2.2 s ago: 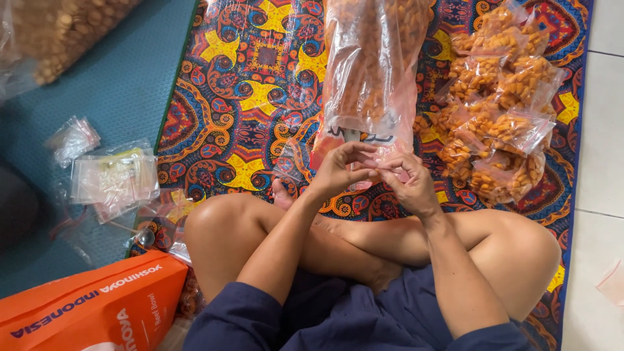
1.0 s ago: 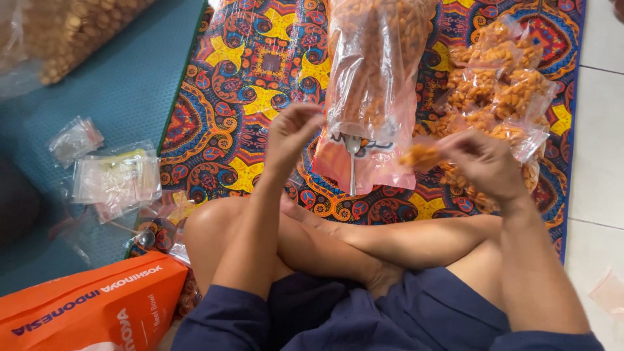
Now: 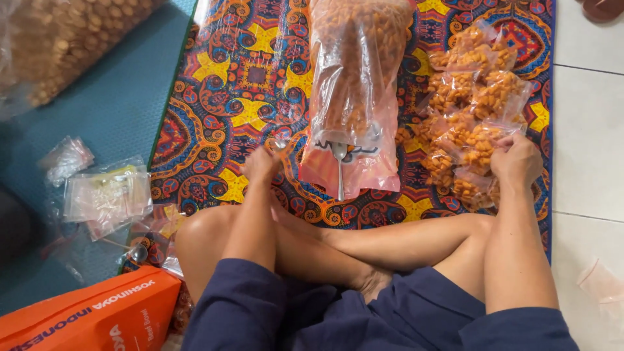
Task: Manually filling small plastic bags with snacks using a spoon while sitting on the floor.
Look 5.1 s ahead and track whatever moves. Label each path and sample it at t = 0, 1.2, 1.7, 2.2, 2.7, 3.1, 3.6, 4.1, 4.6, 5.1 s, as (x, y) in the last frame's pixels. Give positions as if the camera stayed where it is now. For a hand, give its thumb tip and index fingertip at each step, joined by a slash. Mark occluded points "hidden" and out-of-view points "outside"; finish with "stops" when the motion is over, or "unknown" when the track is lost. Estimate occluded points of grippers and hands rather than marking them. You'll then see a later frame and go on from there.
small clear zip bag: (280, 149) (378, 181) (374, 181) (373, 189) (372, 187) (344, 169) (320, 153) (321, 152) (325, 151) (339, 166)
left hand: (281, 145)/(270, 156) (366, 172)/(348, 151) (372, 183)/(371, 182) (372, 208)/(372, 156) (371, 197)/(374, 170) (348, 176)/(348, 152) (336, 158)/(327, 138) (336, 159)/(324, 134) (335, 157)/(325, 135) (355, 180)/(347, 153)
right hand: (506, 150)/(499, 144) (383, 179)/(387, 180) (366, 191)/(370, 192) (380, 190)/(382, 187) (378, 191)/(368, 181) (362, 182)/(361, 178) (347, 182)/(352, 174) (362, 141)/(359, 145) (374, 159)/(374, 149) (385, 186)/(373, 171)

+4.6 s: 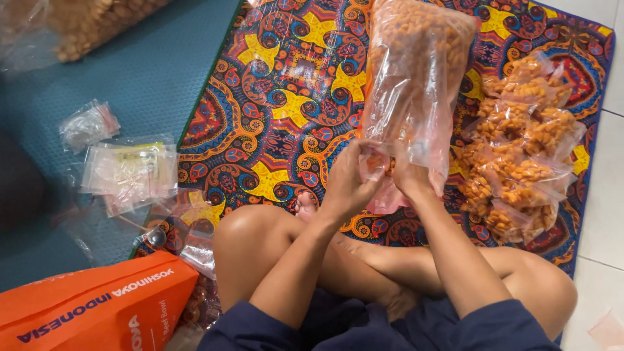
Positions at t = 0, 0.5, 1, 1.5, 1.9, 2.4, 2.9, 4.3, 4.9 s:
metal spoon: hidden hidden (414, 178) (389, 193) (387, 201) (422, 183) (417, 178) (413, 188) (413, 179)
small clear zip bag: (373, 164) (377, 178) (375, 175) (376, 173) (375, 175) (378, 173) (371, 169) stops
left hand: (383, 171)/(378, 147) (391, 195)/(388, 166) (387, 190)/(381, 161) (384, 184)/(383, 163) (381, 188)/(385, 167) (378, 187)/(383, 162) (380, 180)/(376, 161) (385, 188)/(378, 162) (383, 183)/(377, 161)
right hand: (398, 171)/(399, 161) (408, 202)/(398, 184) (427, 193)/(427, 192) (400, 201)/(397, 201) (398, 207)/(393, 203) (448, 205)/(440, 195) (443, 202)/(437, 194) (438, 212)/(428, 201) (442, 208)/(433, 197)

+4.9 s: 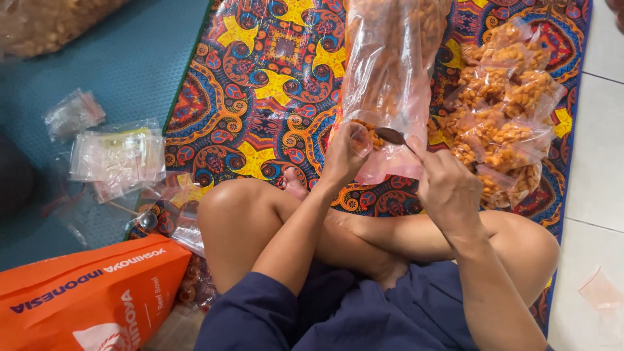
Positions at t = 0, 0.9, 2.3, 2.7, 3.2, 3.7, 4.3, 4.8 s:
metal spoon: (397, 138) (375, 164) (405, 151) (397, 151) (390, 156) (385, 162) (398, 155) (398, 155)
right hand: (428, 167)/(418, 157) (386, 173)/(381, 166) (433, 176)/(425, 168) (410, 170)/(405, 162) (404, 175)/(398, 168) (398, 176)/(391, 169) (421, 176)/(410, 166) (416, 174)/(411, 169)

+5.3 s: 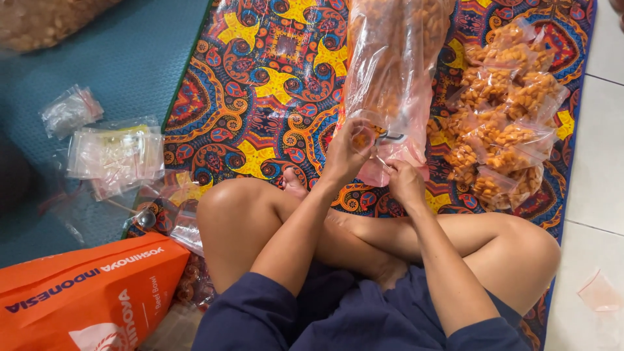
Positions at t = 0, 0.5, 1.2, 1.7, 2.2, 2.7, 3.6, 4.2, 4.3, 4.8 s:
metal spoon: (383, 164) (378, 171) (398, 151) (400, 151) (378, 155) (380, 165) (393, 151) (386, 156) (380, 159) (382, 162)
small clear zip bag: (362, 138) (361, 139) (373, 146) (361, 138) (358, 136) (359, 137) (366, 146) (360, 137) stops
left hand: (376, 149)/(370, 122) (383, 152)/(375, 126) (382, 165)/(382, 129) (373, 147)/(371, 125) (370, 140)/(365, 117) (374, 144)/(368, 120) (378, 161)/(377, 128) (373, 143)/(367, 118) stops
right hand: (391, 170)/(385, 163) (387, 178)/(382, 172) (430, 159)/(418, 154) (415, 162)/(422, 163) (392, 167)/(384, 160) (393, 175)/(384, 167) (420, 174)/(412, 165) (399, 173)/(395, 168) (394, 171)/(386, 165) (400, 176)/(393, 167)

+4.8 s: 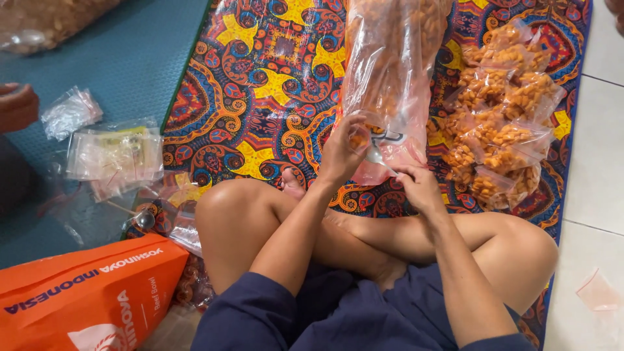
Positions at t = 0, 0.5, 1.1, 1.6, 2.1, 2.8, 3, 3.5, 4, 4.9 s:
metal spoon: (381, 162) (393, 143) (383, 143) (378, 156) (403, 156) (383, 145) (380, 146) (388, 145) (369, 162) (397, 153)
left hand: (371, 144)/(365, 118) (374, 153)/(370, 120) (365, 138)/(357, 109) (365, 140)/(358, 110) (375, 157)/(377, 125) (379, 159)/(378, 122) (377, 158)/(377, 121) (365, 141)/(362, 112) (372, 143)/(360, 111) (375, 153)/(375, 118)
right hand: (399, 175)/(392, 167) (422, 169)/(412, 156) (397, 165)/(394, 156) (393, 167)/(385, 159) (434, 181)/(419, 169) (408, 173)/(394, 164) (413, 176)/(400, 166) (401, 169)/(397, 158) (377, 170)/(374, 163) (420, 163)/(420, 163)

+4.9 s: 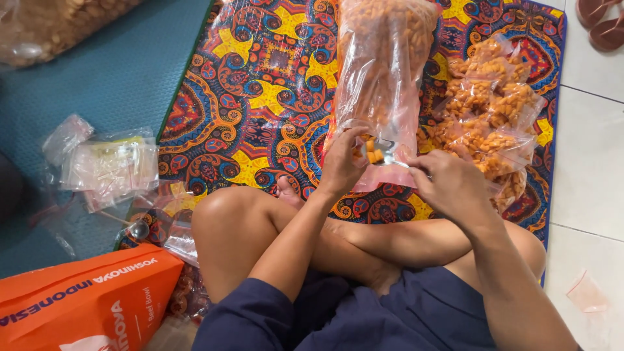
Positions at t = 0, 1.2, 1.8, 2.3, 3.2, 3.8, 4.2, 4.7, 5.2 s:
metal spoon: (389, 159) (366, 162) (390, 157) (392, 158) (381, 142) stops
small clear zip bag: (361, 151) (346, 143) (352, 148) (356, 150) (381, 164) (369, 172) (367, 175) stops
left hand: (368, 160)/(367, 127) (358, 149)/(348, 115) (363, 153)/(355, 119) (369, 160)/(361, 121) (387, 170)/(374, 136) (379, 168)/(372, 161) (372, 172)/(367, 168) (368, 170)/(364, 170) (364, 161)/(363, 167)
right hand: (411, 169)/(411, 169) (371, 165)/(366, 163) (414, 174)/(405, 166) (421, 177)/(411, 169) (383, 181)/(380, 149) (374, 170)/(372, 164) (374, 174)/(372, 170) stops

